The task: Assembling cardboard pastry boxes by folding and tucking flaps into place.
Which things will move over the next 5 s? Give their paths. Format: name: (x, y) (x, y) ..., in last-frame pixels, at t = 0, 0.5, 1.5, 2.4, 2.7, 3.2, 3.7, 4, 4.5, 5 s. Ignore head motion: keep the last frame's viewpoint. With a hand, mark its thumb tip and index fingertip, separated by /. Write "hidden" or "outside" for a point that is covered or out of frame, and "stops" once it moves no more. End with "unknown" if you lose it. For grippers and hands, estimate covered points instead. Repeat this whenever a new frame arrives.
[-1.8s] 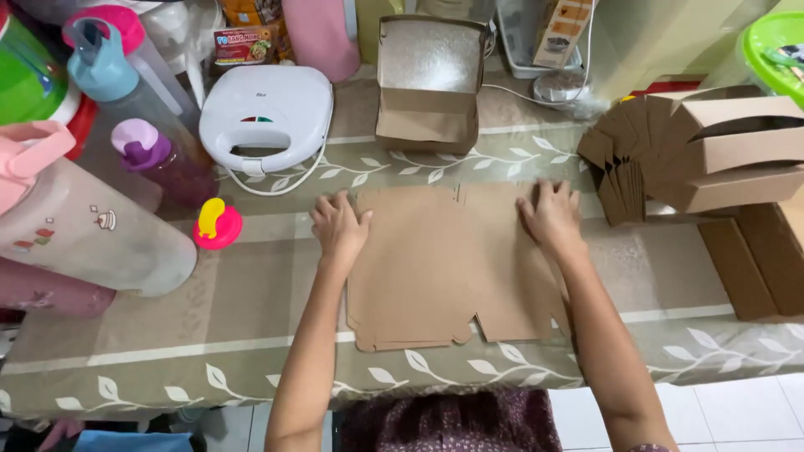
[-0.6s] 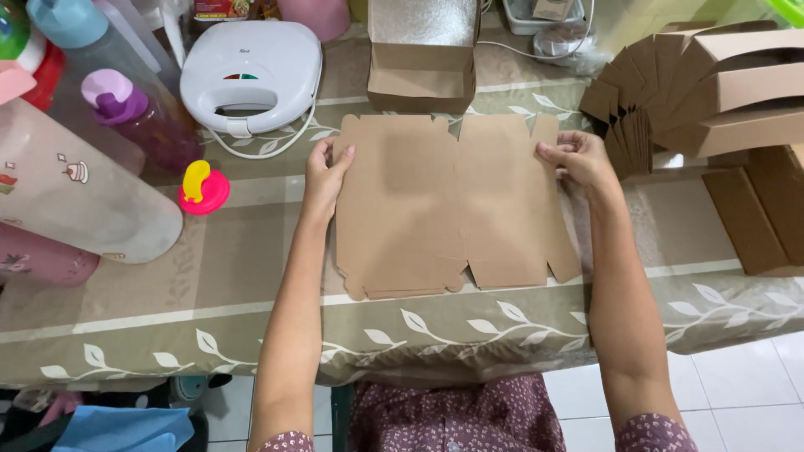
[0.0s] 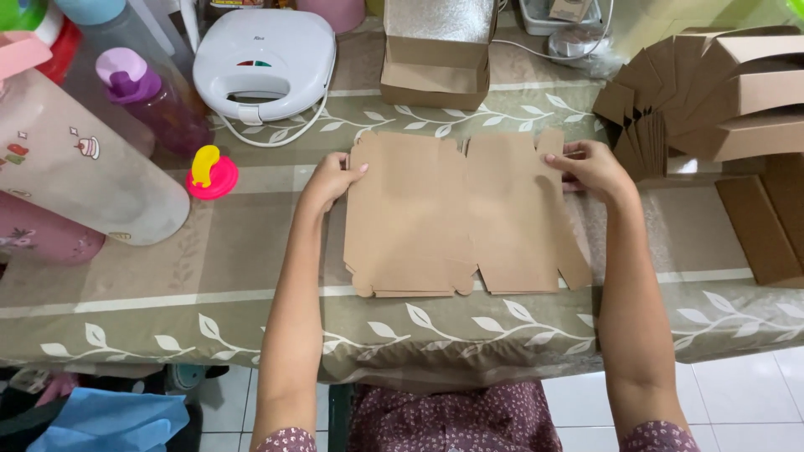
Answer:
brown cardboard pastry box blank: (462, 211) (462, 202) (462, 187) (455, 126) (578, 38) (473, 156) (473, 150) (473, 148) (472, 147) (477, 142)
left hand: (370, 168)/(356, 162) (355, 148)/(358, 141) (372, 146)/(348, 125) (340, 115)/(320, 88) (312, 104)/(287, 77) (449, 235)/(445, 208) (448, 224)/(454, 221) (451, 228)/(450, 230) (401, 227)/(415, 210) (404, 194)/(413, 174)
right hand: (546, 158)/(560, 153) (544, 156)/(566, 138) (557, 139)/(564, 134) (568, 121)/(572, 109) (721, 41)/(750, 42) (494, 231)/(484, 230) (479, 228)/(481, 202) (485, 237)/(501, 196) (533, 249)/(539, 207) (571, 188)/(577, 177)

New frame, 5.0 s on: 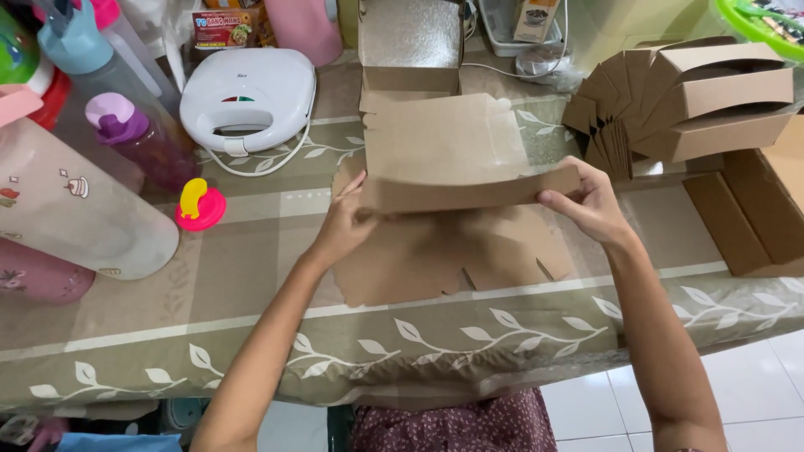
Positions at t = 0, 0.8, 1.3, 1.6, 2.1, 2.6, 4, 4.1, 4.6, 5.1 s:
brown cardboard pastry box blank: (450, 161) (441, 185) (442, 189) (445, 188) (446, 162) (444, 153) (436, 195) (436, 196) (435, 196) (422, 184)
left hand: (384, 214)/(391, 195) (425, 222)/(434, 218) (406, 229)/(407, 230) (370, 227)/(378, 224) (386, 230)/(337, 160) (369, 188)/(345, 175) (419, 243)/(422, 243) (407, 242)/(411, 245) (358, 234)/(343, 215) (389, 242)/(352, 181)
right hand: (540, 197)/(544, 186) (467, 193)/(489, 135) (481, 226)/(503, 154) (500, 225)/(526, 172) (537, 182)/(550, 172) (490, 212)/(503, 168) (464, 229)/(459, 238) (477, 227)/(470, 237) (514, 240)/(519, 213) (500, 221)/(501, 203)

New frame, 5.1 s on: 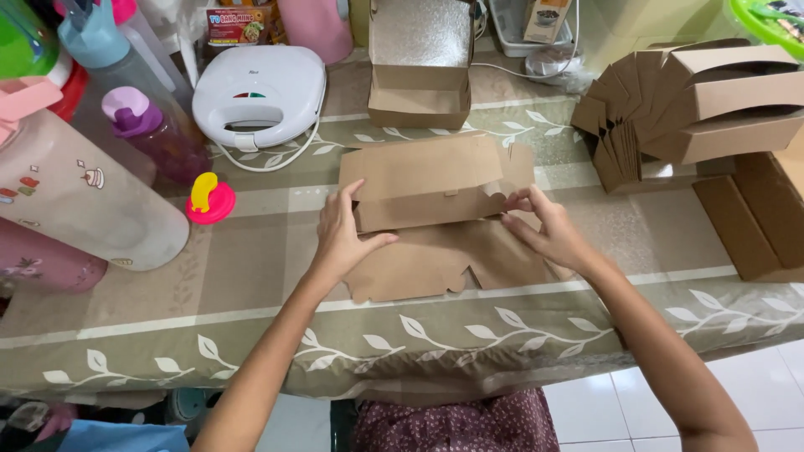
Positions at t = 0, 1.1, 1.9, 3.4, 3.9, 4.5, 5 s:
brown cardboard pastry box blank: (430, 183) (445, 169) (441, 186) (435, 188) (447, 132) (449, 144) (454, 147)
left hand: (396, 240)/(360, 179) (398, 184)/(378, 167) (397, 217)/(366, 159) (414, 253)/(433, 234) (389, 185)/(347, 169) (406, 188)/(384, 172) (419, 196)/(402, 189)
right hand: (507, 222)/(508, 204) (518, 174)/(523, 159) (482, 212)/(505, 157) (506, 221)/(521, 220) (547, 116)/(539, 126) (539, 138)/(532, 144) (544, 136)/(537, 140)

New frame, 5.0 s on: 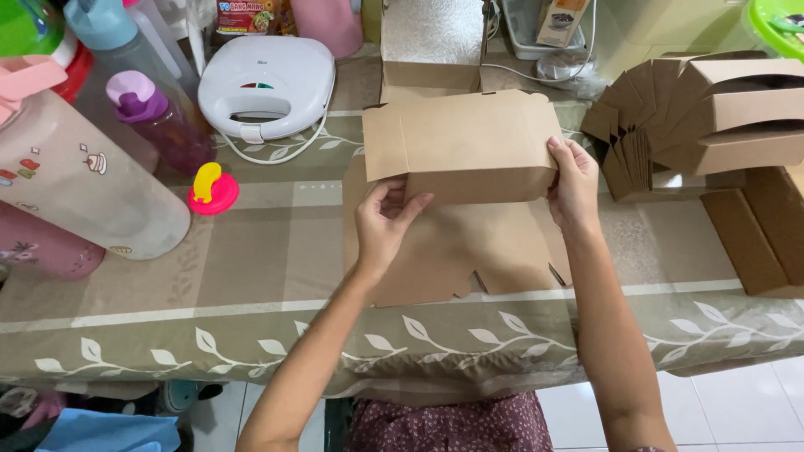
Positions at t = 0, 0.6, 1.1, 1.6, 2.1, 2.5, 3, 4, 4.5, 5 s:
brown cardboard pastry box blank: (465, 148) (465, 144) (464, 146) (459, 141) (452, 140) (455, 145) (454, 155) (443, 183) (446, 190) (442, 176)
left hand: (429, 196)/(411, 188) (415, 193)/(385, 166) (410, 187)/(401, 177) (394, 186)/(393, 185) (391, 186)/(390, 187) (393, 187)/(389, 186) (396, 183)/(395, 184) (362, 178)/(357, 161) (362, 178)/(385, 187) (381, 186)/(386, 182)
right hand: (555, 141)/(547, 144) (555, 143)/(548, 146) (553, 143)/(548, 147) (601, 134)/(595, 130) (508, 164)/(533, 144) (512, 170)/(512, 174) (554, 160)/(537, 152) (526, 176)/(524, 142) (521, 175)/(526, 138) (521, 165)/(538, 146)

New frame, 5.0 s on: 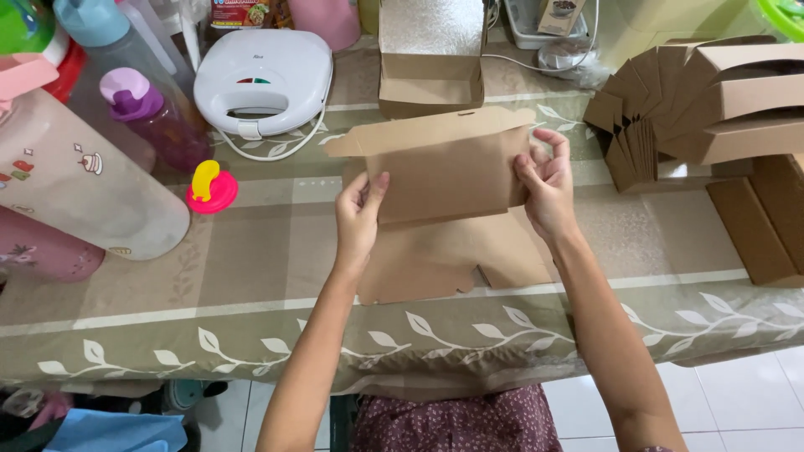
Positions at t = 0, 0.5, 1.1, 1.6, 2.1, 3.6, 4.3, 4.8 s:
brown cardboard pastry box blank: (442, 168) (444, 147) (461, 155) (460, 124) (445, 113) (465, 111) (458, 128) (458, 143)
left hand: (380, 179)/(385, 176) (397, 180)/(404, 171) (410, 189)/(403, 189) (382, 175)/(330, 153) (372, 172)/(361, 151) (394, 181)/(388, 178) (355, 174)/(343, 157) (398, 185)/(390, 167)
right hand: (522, 155)/(539, 136) (496, 166)/(500, 143) (532, 152)/(532, 157) (518, 160)/(528, 157) (502, 171)/(510, 169) (530, 154)/(521, 158) (549, 141)/(562, 115) (502, 163)/(527, 135)

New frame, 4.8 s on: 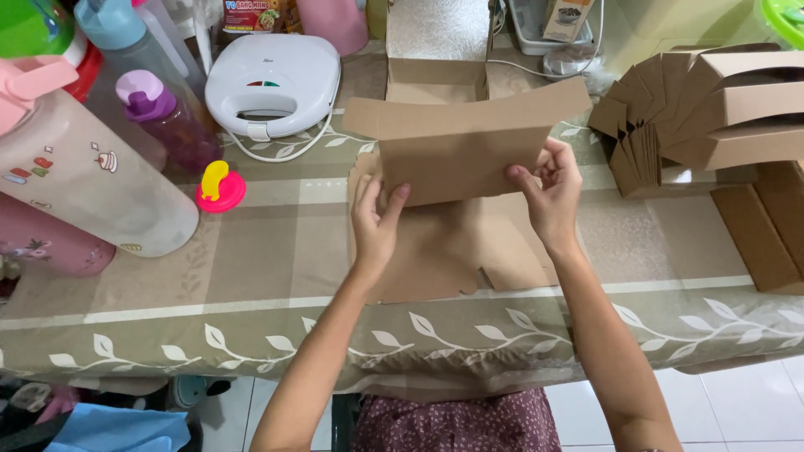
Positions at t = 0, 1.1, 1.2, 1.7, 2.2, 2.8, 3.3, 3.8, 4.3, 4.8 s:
brown cardboard pastry box blank: (465, 146) (447, 177) (441, 174) (453, 150) (455, 168) (454, 173) (464, 179) (480, 162) (488, 142) (477, 152)
left hand: (405, 187)/(397, 169) (375, 180)/(377, 182) (369, 178)/(369, 182) (393, 185)/(386, 184) (405, 194)/(402, 190) (418, 196)/(392, 161) (438, 190)/(442, 193) (435, 199)/(432, 168) (469, 170)/(467, 162) (454, 164)/(453, 157)
right hand: (509, 167)/(533, 139) (513, 168)/(522, 167) (496, 176)/(506, 161) (519, 159)/(568, 123) (552, 149)/(551, 132) (544, 148)/(542, 154) (541, 153)/(539, 149) (598, 100)/(592, 94) (561, 123)/(559, 104) (488, 163)/(515, 148)

